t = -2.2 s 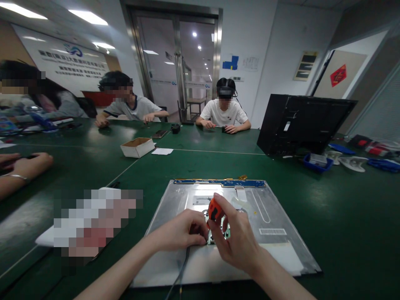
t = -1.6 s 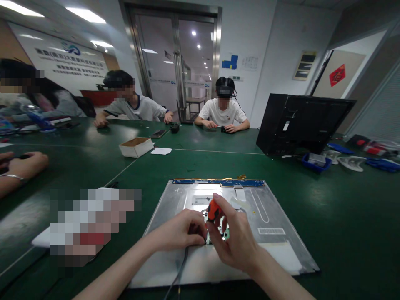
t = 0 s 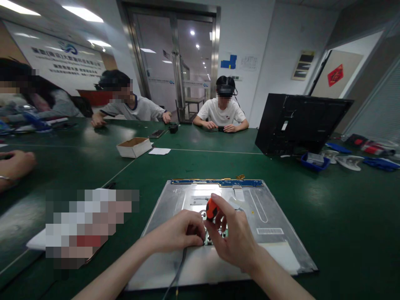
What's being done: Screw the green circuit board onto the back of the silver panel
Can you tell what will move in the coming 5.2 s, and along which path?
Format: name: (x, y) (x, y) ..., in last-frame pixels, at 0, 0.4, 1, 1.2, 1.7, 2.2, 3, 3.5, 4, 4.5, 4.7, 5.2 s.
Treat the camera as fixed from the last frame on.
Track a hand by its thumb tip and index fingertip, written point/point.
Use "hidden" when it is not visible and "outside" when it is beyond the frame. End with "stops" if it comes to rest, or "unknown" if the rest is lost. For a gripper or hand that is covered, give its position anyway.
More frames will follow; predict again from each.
right hand: (210, 223)/(210, 197) (211, 224)/(211, 196) (211, 226)/(209, 197) (210, 225)/(209, 199) (209, 229)/(203, 202) (209, 226)/(204, 200) stops

